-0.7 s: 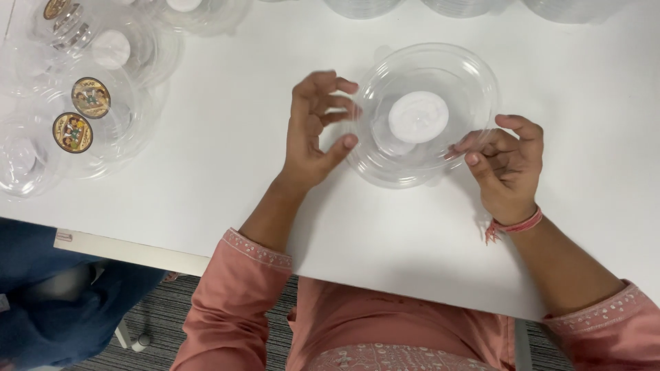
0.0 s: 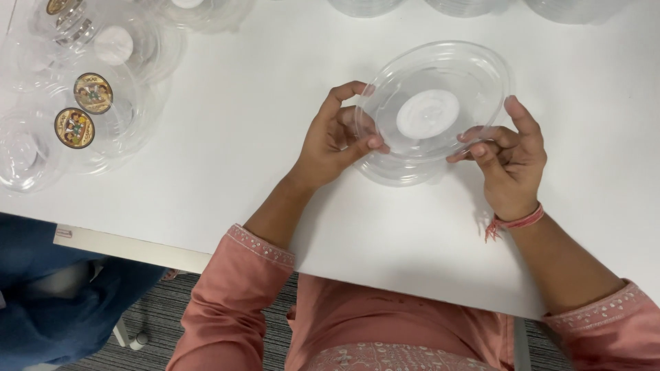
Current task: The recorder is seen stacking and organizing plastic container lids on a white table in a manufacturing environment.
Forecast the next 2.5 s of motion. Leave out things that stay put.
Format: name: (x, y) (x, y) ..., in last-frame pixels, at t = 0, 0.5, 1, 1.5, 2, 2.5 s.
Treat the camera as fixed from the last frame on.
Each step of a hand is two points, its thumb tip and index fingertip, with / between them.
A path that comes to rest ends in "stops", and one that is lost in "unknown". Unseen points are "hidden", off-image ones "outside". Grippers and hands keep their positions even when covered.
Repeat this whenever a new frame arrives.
clear plastic lid with white round label: (431, 107) (415, 78) (395, 88) (422, 107) (403, 117) (405, 128)
left hand: (379, 140)/(368, 89) (375, 133)/(363, 117) (395, 165)/(407, 126) (401, 177)/(423, 135) (355, 107)/(356, 77) (365, 118)/(358, 91)
right hand: (477, 145)/(511, 103) (476, 154)/(494, 114) (430, 165)/(442, 139) (413, 171)/(423, 161) (418, 192)/(423, 174) (430, 196)/(438, 180)

